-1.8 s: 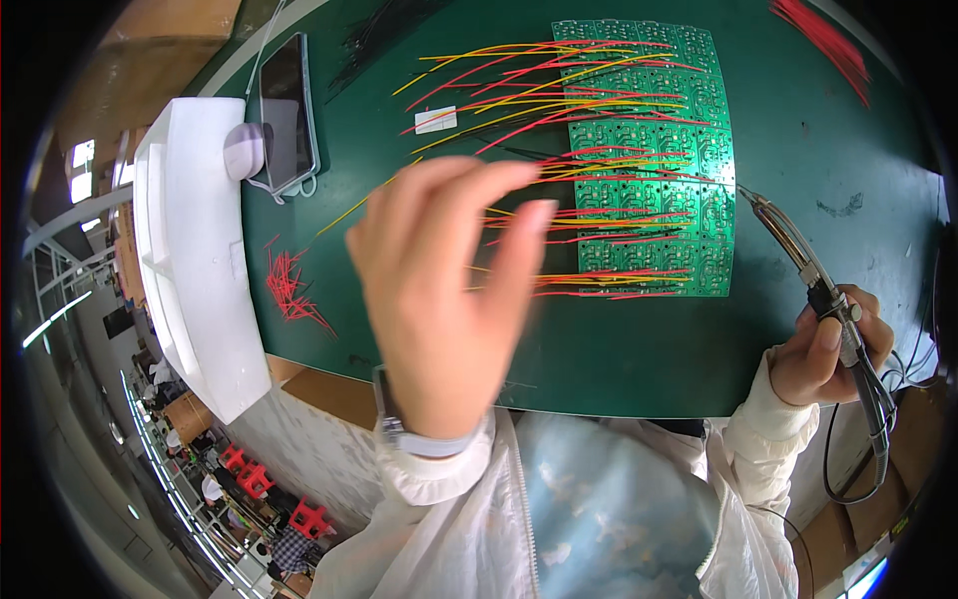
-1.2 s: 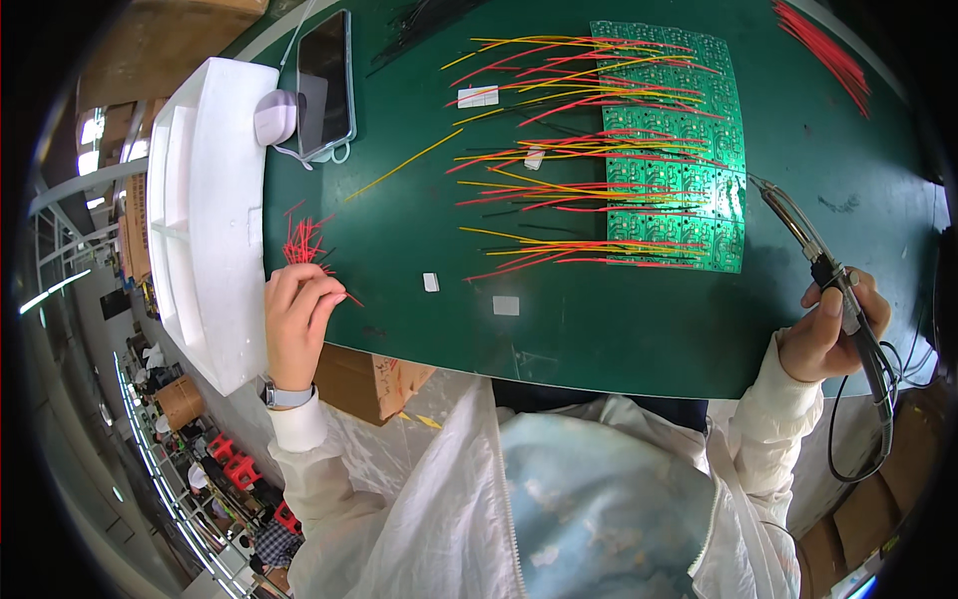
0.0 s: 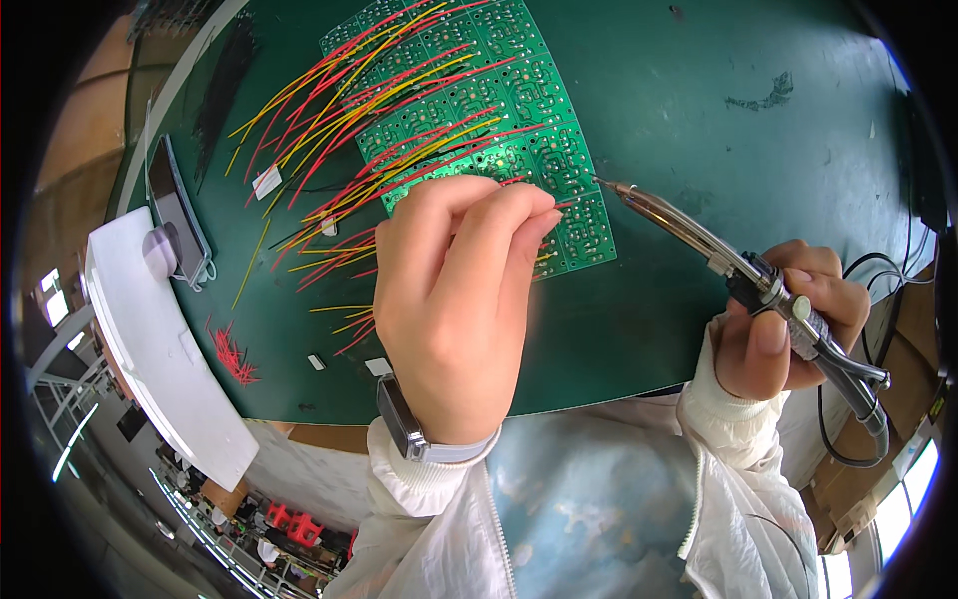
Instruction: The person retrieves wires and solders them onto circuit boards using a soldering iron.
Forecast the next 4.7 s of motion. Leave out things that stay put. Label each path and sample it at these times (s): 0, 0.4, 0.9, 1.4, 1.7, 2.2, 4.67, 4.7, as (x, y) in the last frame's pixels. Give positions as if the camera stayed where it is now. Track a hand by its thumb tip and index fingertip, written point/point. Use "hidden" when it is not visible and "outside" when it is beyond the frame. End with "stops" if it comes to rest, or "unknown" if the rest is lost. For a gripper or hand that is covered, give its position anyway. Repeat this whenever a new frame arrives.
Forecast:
soldering iron with solder feeder: (760, 288) (754, 289) (750, 288) (746, 287) (742, 287) (741, 289) (756, 303) (758, 303)
right hand: (753, 318)/(806, 281) (735, 319)/(796, 279) (736, 322)/(793, 274) (727, 321)/(788, 269) (733, 324)/(783, 271) (731, 335)/(778, 278) (753, 356)/(797, 285) (757, 350)/(801, 283)

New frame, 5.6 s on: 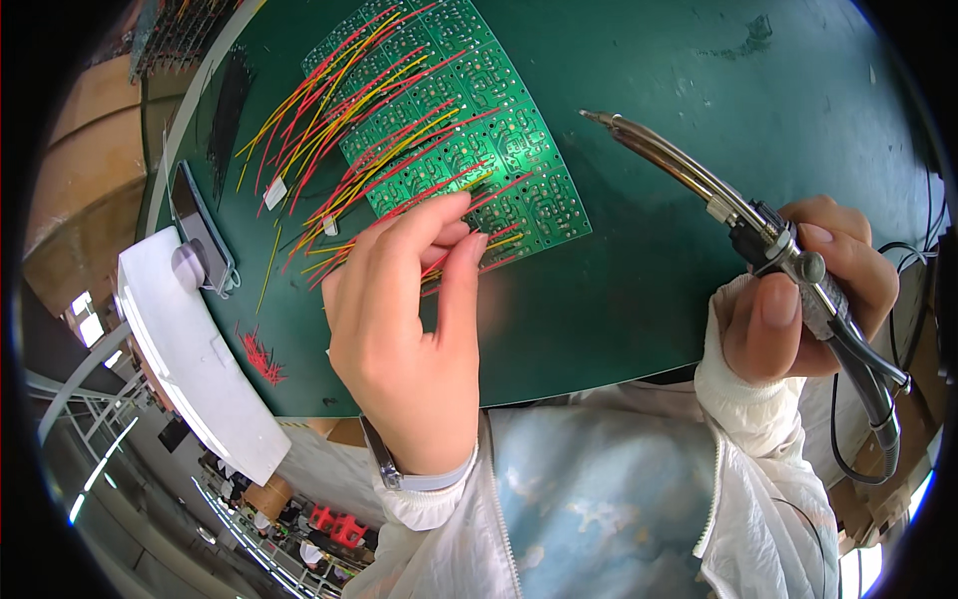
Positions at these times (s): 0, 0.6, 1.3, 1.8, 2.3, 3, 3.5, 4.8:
soldering iron with solder feeder: (768, 243) (763, 270) (715, 265) (704, 284) (737, 267) (765, 287) (740, 303) (732, 307)
red wire: hidden hidden hidden hidden (548, 265) (564, 219) stops
left hand: (470, 243)/(459, 207) (484, 314)/(489, 293) (484, 343)/(495, 311) (499, 298)/(503, 283) (526, 277)/(528, 260) (538, 233)/(537, 214) stops
right hand: (765, 283)/(818, 214) (762, 308)/(810, 246) (684, 278)/(750, 284) (685, 266)/(739, 299) (689, 301)/(777, 274) (720, 320)/(799, 279) (710, 337)/(781, 285) (700, 343)/(775, 295)

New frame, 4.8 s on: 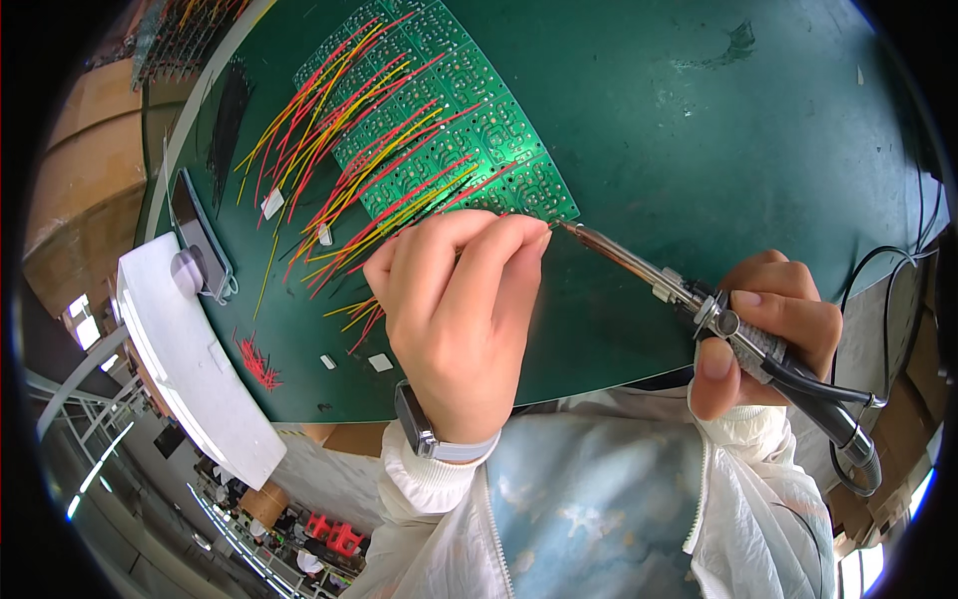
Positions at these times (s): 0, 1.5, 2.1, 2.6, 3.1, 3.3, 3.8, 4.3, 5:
soldering iron with solder feeder: (711, 311) (716, 319) (708, 318) (716, 317) (710, 313) (711, 314) (726, 317) (754, 301) (770, 247)
red wire: (549, 226) (553, 227) (554, 226) (555, 225) (552, 226) (553, 225) (554, 225) (544, 224) (479, 325)
right hand: (680, 348)/(754, 299) (685, 347)/(757, 306) (679, 356)/(749, 306) (684, 347)/(754, 305) (682, 340)/(751, 300) (683, 342)/(750, 301) (695, 352)/(766, 309) (728, 333)/(792, 290) (753, 268)/(805, 241)

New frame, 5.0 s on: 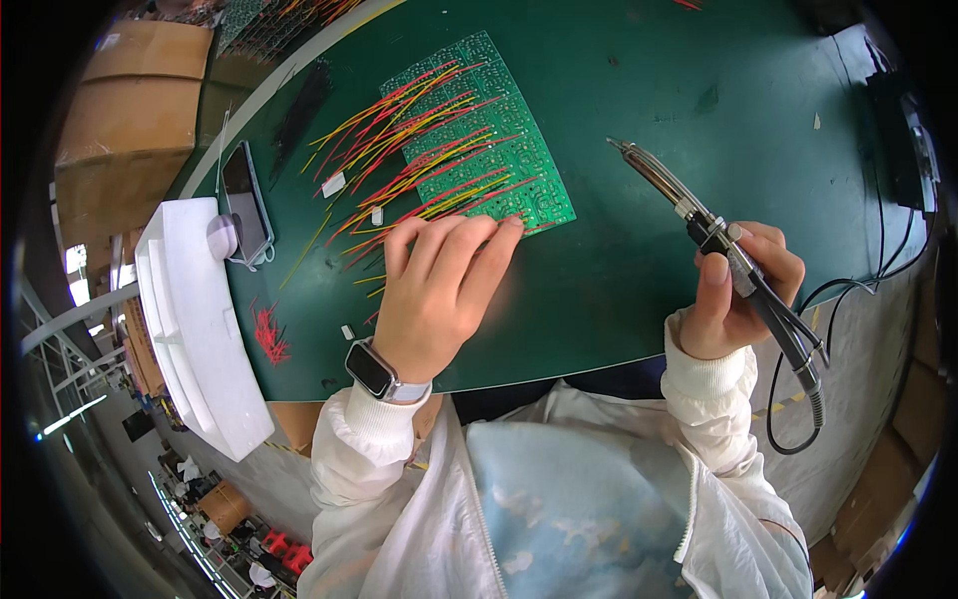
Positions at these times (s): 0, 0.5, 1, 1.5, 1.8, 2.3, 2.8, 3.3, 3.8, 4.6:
soldering iron with solder feeder: (714, 240) (717, 223) (713, 217) (714, 216) (713, 216) (711, 223) (711, 215) (710, 214) (665, 61) (627, 79)
yellow wire: (305, 249) (305, 249) (329, 212) (298, 185) (297, 230) stops
black wire: hidden hidden hidden hidden hidden hidden (262, 131) (314, 196) (496, 90) (505, 98)
left hand: (484, 257)/(512, 222) (523, 299)/(551, 268) (321, 225)/(314, 225) (298, 192)/(293, 196) (288, 182)/(280, 176) (310, 101)/(307, 99) (245, 126)/(253, 123) (297, 201)/(310, 189) (480, 100)/(478, 92) (486, 108)/(482, 95)
right hand: (701, 253)/(743, 236) (709, 238)/(741, 221) (712, 232)/(740, 217) (710, 233)/(740, 219) (710, 232)/(739, 218) (706, 235)/(735, 218) (709, 235)/(739, 218) (711, 231)/(741, 217) (657, 59)/(676, 48) (620, 86)/(653, 59)

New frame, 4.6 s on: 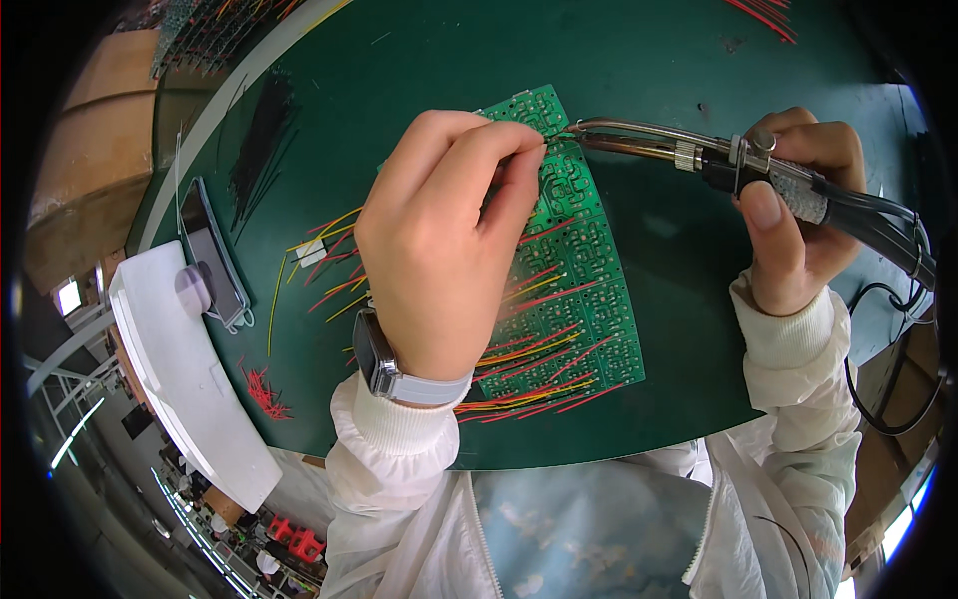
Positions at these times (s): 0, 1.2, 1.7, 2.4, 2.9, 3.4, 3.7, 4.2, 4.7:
soldering iron with solder feeder: (741, 169) (736, 179) (735, 176) (774, 169) (774, 177) (781, 239) (772, 237) (756, 244) (753, 257)
black wire: (545, 141) (549, 142) (520, 159) (480, 185) stops
black wire: hidden hidden hidden hidden (270, 143) (562, 206) stops
right hand: (739, 191)/(773, 140) (729, 210)/(772, 156) (722, 208)/(767, 154) (775, 190)/(798, 155) (771, 200)/(796, 160) (776, 267)/(801, 218) (777, 262)/(800, 211) (749, 272)/(788, 218) (739, 300)/(784, 237)

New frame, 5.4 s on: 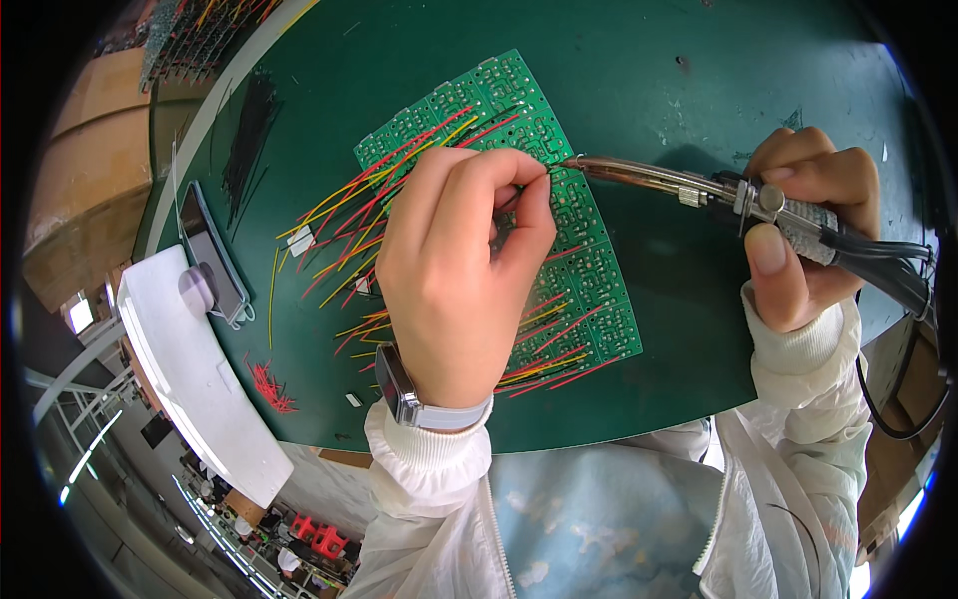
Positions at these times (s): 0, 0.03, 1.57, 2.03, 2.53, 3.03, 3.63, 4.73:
soldering iron with solder feeder: (751, 205) (751, 205) (747, 209) (748, 207) (773, 205) (764, 204) (784, 265) (753, 270)
black wire: (548, 169) (548, 170) (552, 171) (555, 170) (558, 170) (457, 220) stops
black wire: hidden hidden hidden hidden hidden (256, 173) (565, 267) (568, 236)
right hand: (742, 246)/(785, 183) (741, 245)/(785, 182) (740, 253)/(779, 184) (742, 248)/(780, 185) (770, 239)/(804, 179) (755, 240)/(793, 177) (778, 290)/(815, 228) (738, 302)/(772, 244)

